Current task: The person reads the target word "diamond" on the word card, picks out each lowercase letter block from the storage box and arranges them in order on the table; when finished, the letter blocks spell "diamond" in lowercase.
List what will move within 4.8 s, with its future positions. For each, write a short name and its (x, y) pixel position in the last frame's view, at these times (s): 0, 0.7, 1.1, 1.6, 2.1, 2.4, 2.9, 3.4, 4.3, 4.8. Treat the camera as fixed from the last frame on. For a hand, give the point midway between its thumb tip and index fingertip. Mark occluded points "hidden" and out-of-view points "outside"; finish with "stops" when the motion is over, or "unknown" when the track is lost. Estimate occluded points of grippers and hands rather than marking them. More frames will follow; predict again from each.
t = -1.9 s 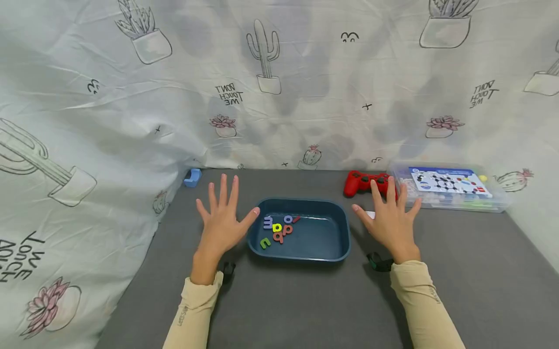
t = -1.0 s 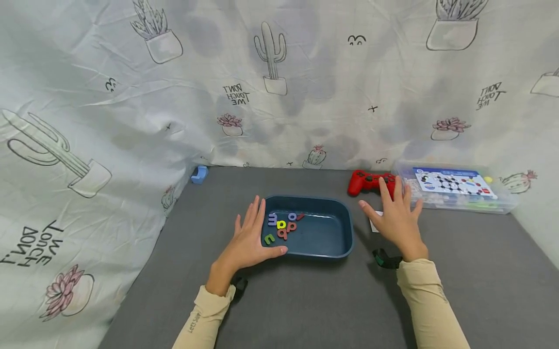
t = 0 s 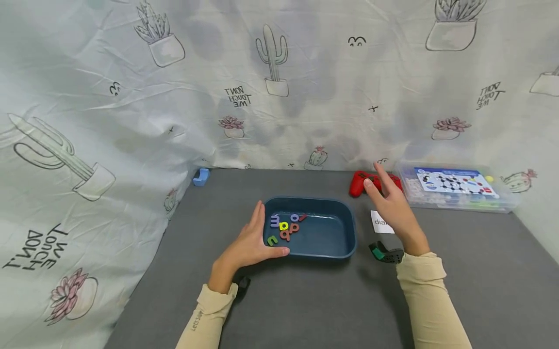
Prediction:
orange-red letter d block: (294, 228) (294, 228) (294, 228) (294, 228) (294, 228) (294, 228) (293, 227) (293, 227) (289, 223) (290, 215)
right hand: (369, 171) (304, 177) (288, 195) (285, 214) (287, 227) (291, 230) (290, 228) (289, 232) (284, 227) (285, 214)

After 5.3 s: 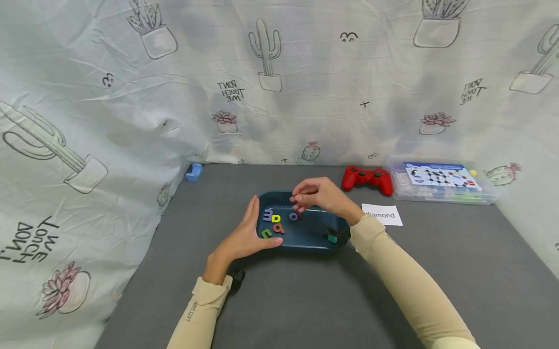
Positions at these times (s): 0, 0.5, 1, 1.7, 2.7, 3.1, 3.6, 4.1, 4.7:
orange-red letter d block: (296, 205) (319, 199) (345, 198) (365, 216) (359, 230) stops
right hand: (291, 199) (315, 195) (339, 196) (362, 216) (356, 233) (357, 234) (357, 234) (360, 220) (345, 179)

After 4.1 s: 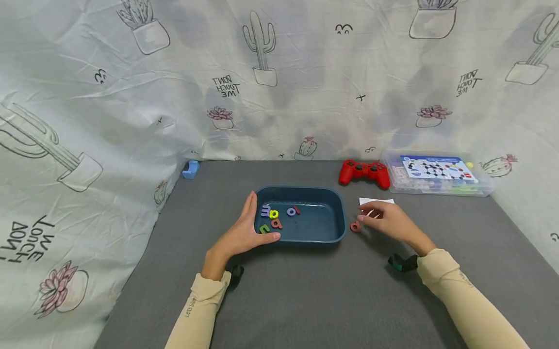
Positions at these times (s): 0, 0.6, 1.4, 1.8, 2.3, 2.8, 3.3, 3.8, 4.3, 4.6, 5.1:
red letter i block: (298, 210) (298, 210) (298, 210) (298, 210) (298, 210) (298, 213) (299, 212) (297, 206) (306, 193) (317, 190) (337, 184)
right hand: (358, 215) (341, 174) (287, 180) (283, 194) (287, 210) (290, 218) (290, 217) (289, 203) (304, 188) (316, 188) (336, 183)

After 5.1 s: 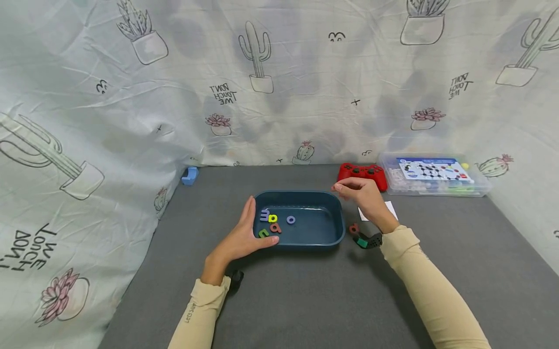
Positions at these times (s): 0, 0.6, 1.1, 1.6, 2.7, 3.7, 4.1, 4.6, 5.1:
red letter i block: (335, 187) (351, 195) (360, 205) (362, 209) (362, 227) stops
right hand: (333, 186) (354, 193) (364, 202) (364, 207) (364, 230) (359, 230) (359, 231) (360, 229) (359, 197)

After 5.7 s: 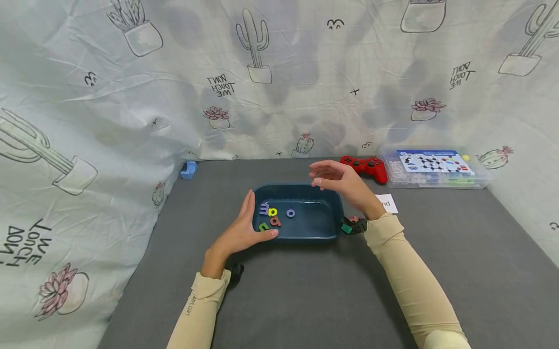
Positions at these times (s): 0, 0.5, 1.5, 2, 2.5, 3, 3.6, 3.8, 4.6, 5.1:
yellow letter a block: (273, 212) (273, 212) (273, 212) (273, 212) (277, 212) (280, 210) (274, 204) (272, 196) (295, 181) (321, 182)
right hand: (311, 174) (281, 179) (265, 211) (268, 215) (271, 217) (274, 216) (267, 204) (265, 197) (289, 179) (317, 175)

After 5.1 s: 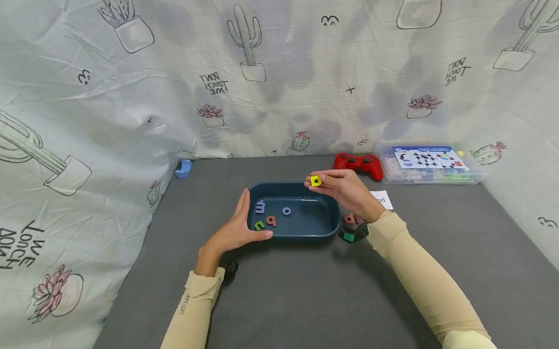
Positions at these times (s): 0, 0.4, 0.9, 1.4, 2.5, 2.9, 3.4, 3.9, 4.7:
yellow letter a block: (315, 181) (331, 185) (350, 188) (365, 197) (368, 216) stops
right hand: (312, 174) (330, 179) (348, 188) (357, 197) (367, 212) (366, 217) stops

